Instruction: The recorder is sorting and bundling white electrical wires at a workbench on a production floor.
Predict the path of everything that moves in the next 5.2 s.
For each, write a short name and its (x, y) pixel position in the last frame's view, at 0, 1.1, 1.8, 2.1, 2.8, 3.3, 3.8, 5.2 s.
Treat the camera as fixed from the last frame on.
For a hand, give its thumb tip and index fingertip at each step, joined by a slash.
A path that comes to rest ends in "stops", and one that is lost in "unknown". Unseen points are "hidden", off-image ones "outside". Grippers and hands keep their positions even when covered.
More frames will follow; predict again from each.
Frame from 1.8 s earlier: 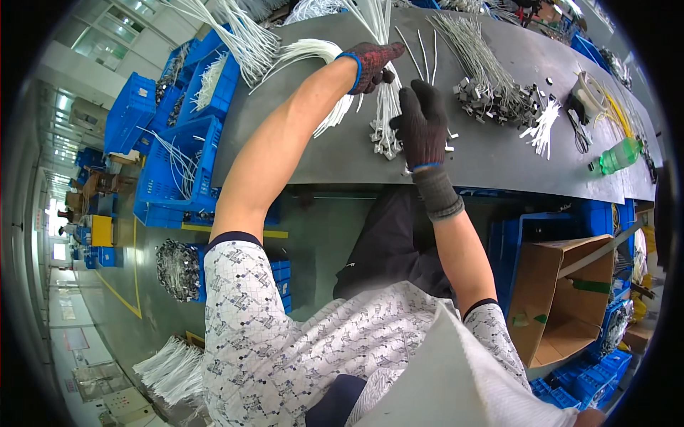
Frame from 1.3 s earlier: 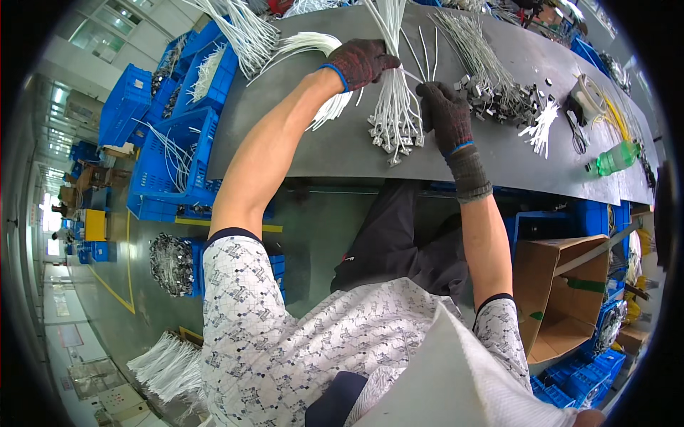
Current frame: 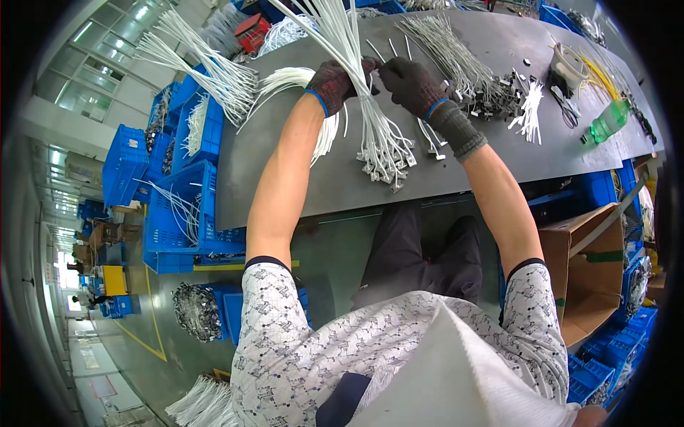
bundle of white sleeved wires with connectors: (362, 90) (366, 90) (370, 91) (372, 94) (385, 84) (369, 80) (369, 95) (180, 107)
left hand: (369, 61)/(372, 63) (351, 90)/(346, 93) (371, 73)/(376, 74) (365, 63)/(375, 65) (377, 71)/(379, 61) (360, 88)/(357, 88) (390, 78)/(375, 69) (179, 92)/(178, 94)
right hand: (383, 74)/(384, 76) (391, 83)/(390, 87) (381, 62)/(378, 58) (386, 78)/(382, 77) (389, 76)/(382, 80) (395, 79)/(396, 77) (419, 121)/(421, 107) (468, 171)/(467, 173)

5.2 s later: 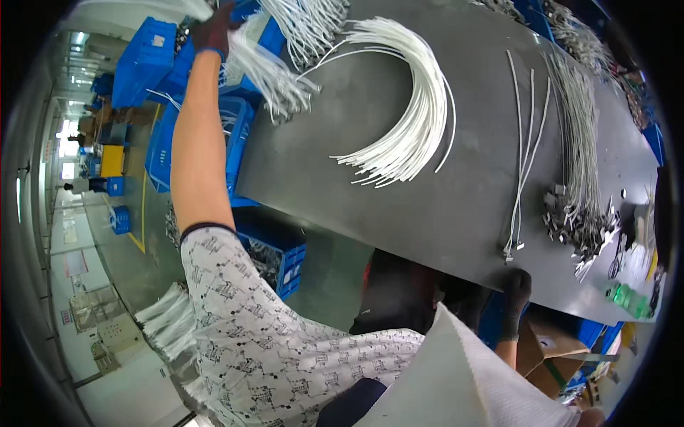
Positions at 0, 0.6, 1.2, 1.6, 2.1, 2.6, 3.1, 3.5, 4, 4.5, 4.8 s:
bundle of white sleeved wires with connectors: (227, 37) (257, 7) stops
long white sleeve tube: (453, 107) (453, 107) (461, 100) (496, 215) (397, 230) (452, 146) (452, 145) (503, 204) (531, 217) (523, 209) (526, 238)
thin grey wire with connector: hidden hidden hidden hidden hidden hidden (563, 240) (528, 275) (507, 274) (498, 291) (494, 324)
left hand: (232, 7)/(230, 7) (367, 154)/(355, 133) (442, 159)/(433, 156) (441, 262)/(444, 259) (369, 295)/(389, 267) (450, 217)/(446, 210) (451, 211)/(449, 205) (513, 252)/(513, 251) (539, 270)/(537, 270) (517, 284)/(516, 281) (507, 310)/(506, 307)
right hand: (518, 272)/(516, 269) (519, 271)/(522, 268) (501, 235)/(513, 229) (508, 308)/(514, 303) (530, 303)/(538, 296) (541, 226)/(544, 225) (529, 273)/(536, 268) (471, 347)/(472, 343) (465, 344)/(466, 339) (462, 350)/(462, 347) (472, 347)/(474, 343)

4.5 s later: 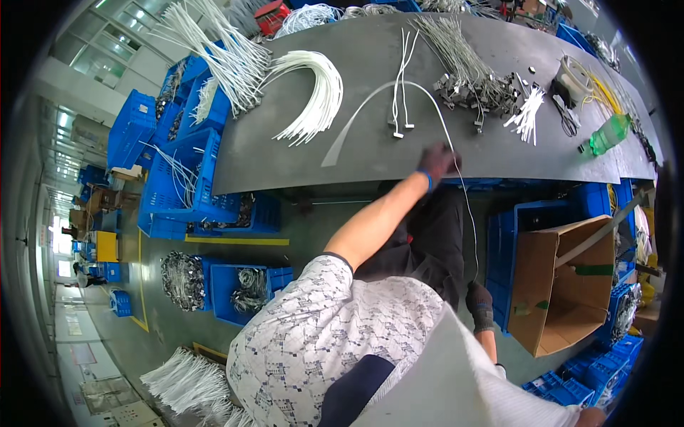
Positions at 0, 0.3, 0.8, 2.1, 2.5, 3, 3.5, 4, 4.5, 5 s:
long white sleeve tube: (393, 83) (393, 84) (397, 112) (412, 76) (412, 76) (412, 76) (412, 76) (412, 76) hidden hidden
thin grey wire with connector: (469, 208) (467, 212) (436, 193) (411, 130) (411, 130) (411, 130) (411, 130) (411, 130) hidden hidden
long white sleeve tube: hidden hidden hidden (341, 84) (356, 79) (376, 54) (438, 120) (416, 93) (413, 83) (417, 84)
thin grey wire with connector: hidden hidden hidden (480, 109) (493, 220) (454, 186) (462, 227) (449, 190) (434, 145) (418, 131)
left hand: (454, 156)/(454, 157) (456, 174)/(457, 177) (435, 173)/(440, 174) (332, 129)/(332, 132) (388, 125)/(391, 123) (430, 95)/(433, 97) (456, 190)/(457, 189) (456, 176)/(455, 179) (436, 136)/(436, 142) (368, 118)/(361, 116)
right hand: (472, 289)/(470, 287) (465, 253)/(467, 252) (443, 191)/(447, 181) (488, 163)/(485, 163) (476, 308)/(475, 306) (475, 283)/(474, 279) (470, 263)/(469, 261) (469, 181)/(452, 181) (428, 152)/(441, 141) (463, 116)/(471, 117)

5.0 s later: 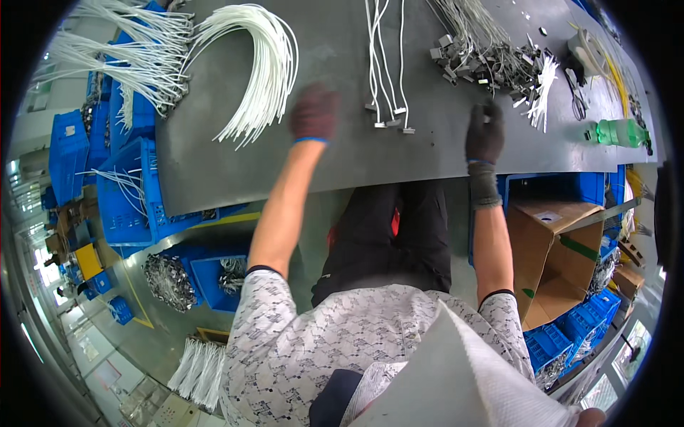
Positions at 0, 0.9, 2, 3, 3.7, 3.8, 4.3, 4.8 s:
long white sleeve tube: hidden (302, 53) (409, 62) (382, 49) hidden hidden hidden hidden
thin grey wire with connector: hidden (477, 189) (456, 199) (396, 128) hidden hidden hidden hidden
long white sleeve tube: hidden hidden hidden (296, 38) (292, 60) (312, 59) (379, 18) (386, 28)
thin grey wire with connector: hidden hidden hidden hidden (482, 163) (472, 185) (447, 164) (447, 182)
left hand: (338, 97)/(328, 94) (356, 118)/(360, 113) (458, 181)/(458, 180) (301, 109)/(284, 109) (313, 125)/(313, 122) (348, 127)/(351, 122) (451, 90)/(452, 94) (440, 107)/(441, 106)
right hand: (475, 102)/(483, 100) (463, 289)/(463, 286) (461, 257)/(461, 253) (474, 84)/(482, 75) (474, 259)/(475, 258) (465, 281)/(465, 279) (468, 262)/(467, 257) (467, 276)/(466, 271)

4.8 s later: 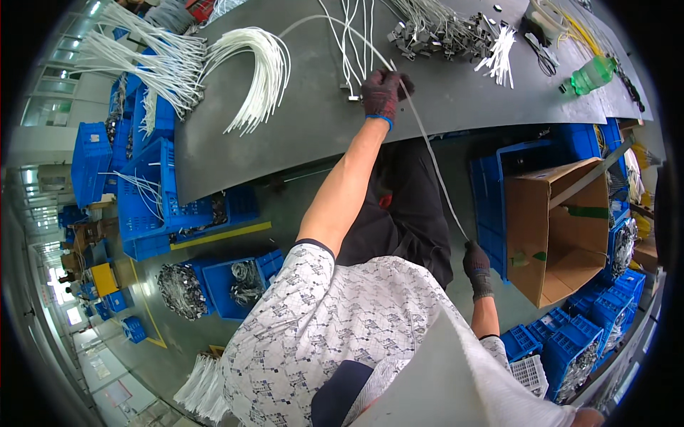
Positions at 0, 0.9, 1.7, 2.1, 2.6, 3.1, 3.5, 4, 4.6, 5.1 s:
long white sleeve tube: (337, 21) (359, 66) (353, 52) hidden hidden hidden hidden hidden hidden hidden
thin grey wire with connector: (433, 158) (430, 164) (373, 104) hidden hidden hidden hidden hidden hidden hidden
long white sleeve tube: hidden hidden hidden (279, 58) (284, 66) (334, 45) (343, 15) (395, 49) (417, 86) (389, 74)
thin grey wire with connector: hidden hidden hidden hidden (465, 63) (478, 159) (445, 149) (447, 195) (440, 168) (419, 137)
left hand: (392, 72)/(394, 72) (427, 136)/(430, 141) (373, 97)/(374, 100) (278, 107)/(269, 109) (296, 118)/(298, 123) (395, 90)/(397, 90) (411, 52)/(413, 56) (430, 122)/(429, 124) (430, 123)/(433, 127) (423, 131)/(422, 132)
right hand: (471, 249)/(469, 245) (448, 161)/(435, 163) (430, 80)/(435, 78) (440, 57)/(448, 59) (449, 88)/(441, 91) (456, 264)/(453, 260) (461, 246)/(458, 242) (458, 261)/(456, 257) (439, 174)/(440, 172) (418, 140)/(429, 114)

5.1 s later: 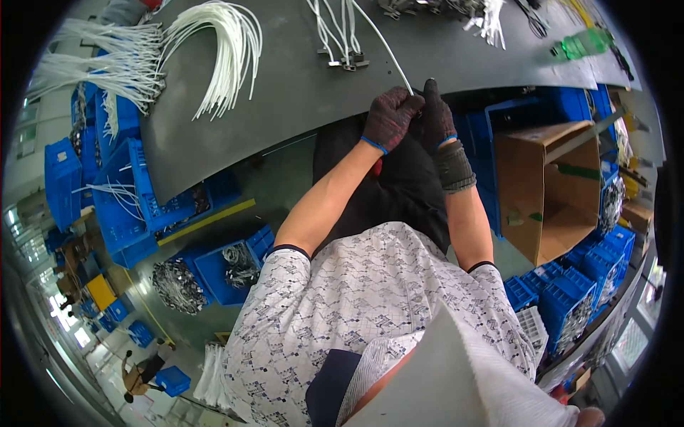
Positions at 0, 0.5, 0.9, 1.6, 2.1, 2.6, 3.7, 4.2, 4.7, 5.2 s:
long white sleeve tube: hidden hidden (244, 46) (260, 30) (348, 4) (354, 16) (392, 22) (365, 36) (401, 37) (356, 29)
thin grey wire with connector: hidden hidden hidden (469, 47) (465, 34) (463, 142) (446, 128) (441, 123) (441, 122) (376, 72)
left hand: (422, 99)/(419, 99) (274, 81)/(261, 84) (262, 98)/(262, 102) (290, 88)/(292, 83) (405, 70)/(407, 67) (431, 86)/(432, 86) (436, 89)/(434, 97) (433, 89)/(435, 96) (428, 82)/(433, 80) (371, 60)/(368, 55)
right hand: (414, 107)/(426, 80) (460, 17)/(477, 8) (467, 34)/(468, 36) (477, 96)/(477, 89) (467, 61)/(468, 60) (462, 237)/(460, 234) (454, 165)/(454, 160) (430, 135)/(443, 105) (432, 139)/(455, 100) (440, 67)/(427, 70)

